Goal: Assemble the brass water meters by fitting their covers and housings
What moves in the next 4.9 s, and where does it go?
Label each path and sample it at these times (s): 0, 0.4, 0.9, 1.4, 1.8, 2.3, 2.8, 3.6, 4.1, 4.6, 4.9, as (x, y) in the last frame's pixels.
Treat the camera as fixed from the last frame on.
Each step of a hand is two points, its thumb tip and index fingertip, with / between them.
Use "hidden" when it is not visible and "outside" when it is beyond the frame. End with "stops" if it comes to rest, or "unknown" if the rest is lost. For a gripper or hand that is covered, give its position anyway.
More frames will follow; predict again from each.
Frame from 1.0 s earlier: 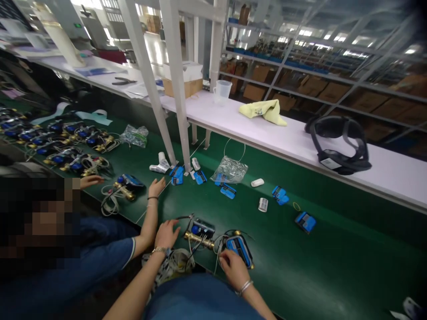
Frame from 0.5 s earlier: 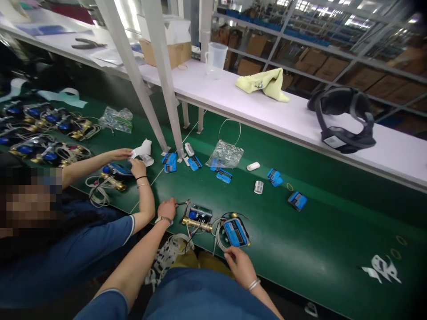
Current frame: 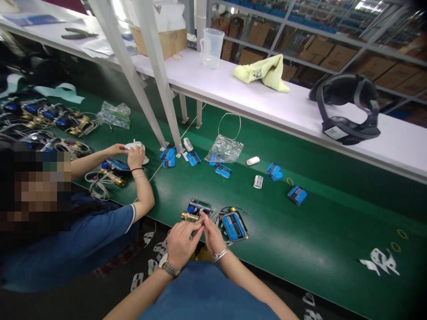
brass water meter with black housing: (195, 212) (202, 213) (204, 212) (205, 210) (202, 210) stops
black-handled cutting pliers: (202, 220) (219, 225) hidden hidden hidden hidden hidden hidden hidden hidden hidden
left hand: (202, 230)/(201, 230) (206, 214)/(201, 209) (202, 210)/(203, 210) (203, 211)/(203, 213) (203, 213)/(201, 210) (205, 211)/(204, 211) (203, 212)/(202, 214) (201, 217)/(201, 219) stops
right hand: (206, 218)/(195, 221) (216, 233)/(219, 242) (222, 218)/(217, 209) (214, 206)/(207, 204) (209, 204)/(203, 205) (213, 202)/(207, 202) (209, 201)/(204, 203) (206, 205)/(201, 207) (206, 206)/(202, 207) (213, 205)/(206, 206) (208, 206)/(202, 208)

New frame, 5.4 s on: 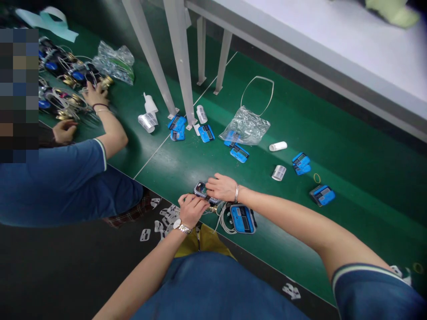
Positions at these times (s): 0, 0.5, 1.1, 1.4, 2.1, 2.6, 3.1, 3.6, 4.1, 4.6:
brass water meter with black housing: (207, 199) (211, 200) (212, 204) (213, 203) (210, 208) (223, 248) (323, 277) (316, 256) (317, 249) (313, 246)
clear meter cover with circuit board: (204, 190) (210, 191) (213, 195) (215, 194) (215, 200) (235, 234) (331, 268) (319, 245) (318, 236) (314, 235)
black-handled cutting pliers: hidden (226, 196) (224, 201) (227, 208) (238, 233) (254, 270) (359, 306) (341, 276) (336, 250) (330, 245)
left hand: (209, 204)/(207, 205) (211, 202)/(208, 199) (212, 200)/(210, 198) (212, 201)/(210, 198) (210, 200)/(212, 196) (226, 224)/(226, 217) (315, 256)/(310, 252) (323, 253)/(317, 246) (318, 232)/(312, 229) (316, 231)/(313, 230)
right hand: (210, 193)/(213, 194) (224, 198)/(223, 191) (222, 206)/(219, 198) (223, 211)/(222, 201) (204, 219)/(199, 215) (250, 300)/(231, 270) (363, 316)/(333, 293) (339, 283)/(333, 271) (334, 258)/(334, 245) (331, 250)/(328, 239)

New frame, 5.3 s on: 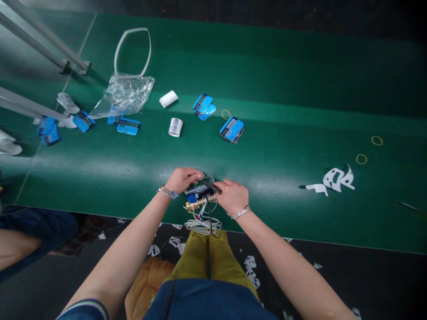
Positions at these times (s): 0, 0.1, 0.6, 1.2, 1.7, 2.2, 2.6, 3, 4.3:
black-handled cutting pliers: (215, 187) (220, 187) (219, 197) (202, 193) (203, 196) (220, 196) (218, 196) stops
left hand: (201, 175)/(203, 176) (194, 171)/(198, 172) (201, 199)/(192, 201) (196, 201)/(192, 201) (195, 201)/(191, 202) (180, 212)/(177, 213) (209, 206)/(210, 211) stops
right hand: (217, 190)/(215, 186) (221, 190)/(219, 185) (218, 198)/(215, 190) (204, 191)/(200, 190) (206, 193)/(203, 192) (218, 202)/(217, 193) (216, 200)/(210, 195) (212, 203)/(210, 197) (209, 204)/(208, 195)

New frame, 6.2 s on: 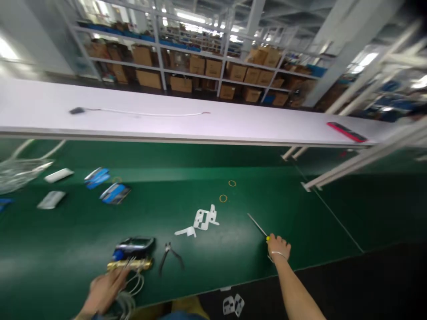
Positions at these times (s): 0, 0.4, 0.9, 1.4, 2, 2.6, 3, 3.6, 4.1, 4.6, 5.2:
brass water meter with black housing: (132, 257) (126, 264) (130, 263) (132, 263) (131, 262) (131, 254) (132, 252) (130, 250) (130, 253) (127, 252) (124, 254)
clear meter cover with circuit board: (135, 244) (130, 249) (133, 249) (134, 250) (133, 249) (131, 243) (131, 237) (127, 231) (131, 231) (128, 231) (122, 232)
yellow and black screwdriver: (266, 237) (161, 265) (78, 299) (82, 284) (88, 275) (103, 276) (94, 269) (97, 251) (159, 253) stops
left hand: (130, 264)/(131, 277) (123, 274)/(123, 281) (134, 262)/(131, 244) (135, 260)/(130, 248) (135, 258)/(130, 249) (135, 253)/(122, 238) (135, 252)/(112, 237) (131, 253)/(111, 238) (119, 230)/(122, 237) (113, 229)/(117, 237) (118, 236)/(124, 230)
right hand: (268, 240)/(270, 238) (189, 268)/(192, 257) (148, 298)/(149, 276) (147, 296)/(146, 277) (148, 292)/(146, 274) (145, 298)/(149, 277) (135, 282)/(141, 266) (139, 260)/(141, 248) (182, 258)/(189, 249) (146, 239)/(150, 233) (128, 228)/(128, 227)

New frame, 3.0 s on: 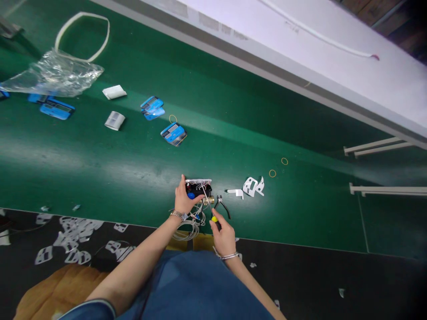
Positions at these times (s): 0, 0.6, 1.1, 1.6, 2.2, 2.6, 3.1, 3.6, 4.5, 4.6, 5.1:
brass water meter with black housing: (199, 194) (197, 192) (197, 194) (196, 193) (197, 195) (202, 194) (209, 222) (245, 229) stops
clear meter cover with circuit board: (198, 181) (193, 175) (196, 176) (199, 176) (194, 176) (207, 172) (210, 189) (209, 187) (214, 187) (215, 188) (211, 185)
yellow and black screwdriver: (213, 214) (212, 199) (242, 210) (249, 211) stops
left hand: (202, 196)/(182, 176) (200, 195)/(179, 175) (189, 172)/(187, 178) (188, 171)/(187, 177) (193, 179)/(193, 174) (200, 191)/(194, 182) (196, 221)/(199, 204) (211, 190)/(207, 182) (218, 186)/(217, 187) (219, 185)/(217, 186) (205, 183)/(204, 183)
right hand: (212, 221)/(212, 209) (213, 205)/(211, 195) (242, 213)/(244, 207) (210, 187)/(212, 183) (201, 174)/(199, 173) (218, 173)/(214, 172) (220, 186)/(217, 190) (216, 183)/(216, 189) (221, 184)/(217, 191) (221, 184)/(217, 191) (235, 187)/(220, 188)

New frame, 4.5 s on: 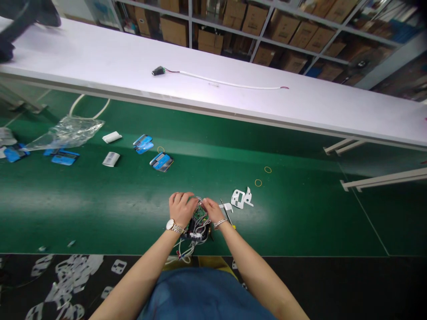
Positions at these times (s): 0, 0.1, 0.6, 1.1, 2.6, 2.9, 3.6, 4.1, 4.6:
clear meter cover with circuit board: (196, 204) (197, 204) (194, 202) (201, 222) (195, 250) (196, 245) (197, 239) (194, 233) (191, 224)
left hand: (198, 201)/(198, 203) (198, 201)/(199, 201) (186, 201)/(186, 201) (196, 237)/(197, 218) (189, 252)/(194, 248) (191, 247)/(195, 242) (191, 241)/(197, 236) (196, 245)/(199, 218) (197, 232)/(193, 210)
right hand: (203, 200)/(201, 207) (203, 200)/(201, 207) (215, 200)/(205, 203) (206, 220)/(207, 207) (202, 253)/(203, 251) (203, 248)/(202, 243) (202, 242)/(202, 239) (200, 230)/(204, 227) (228, 228)/(230, 221)

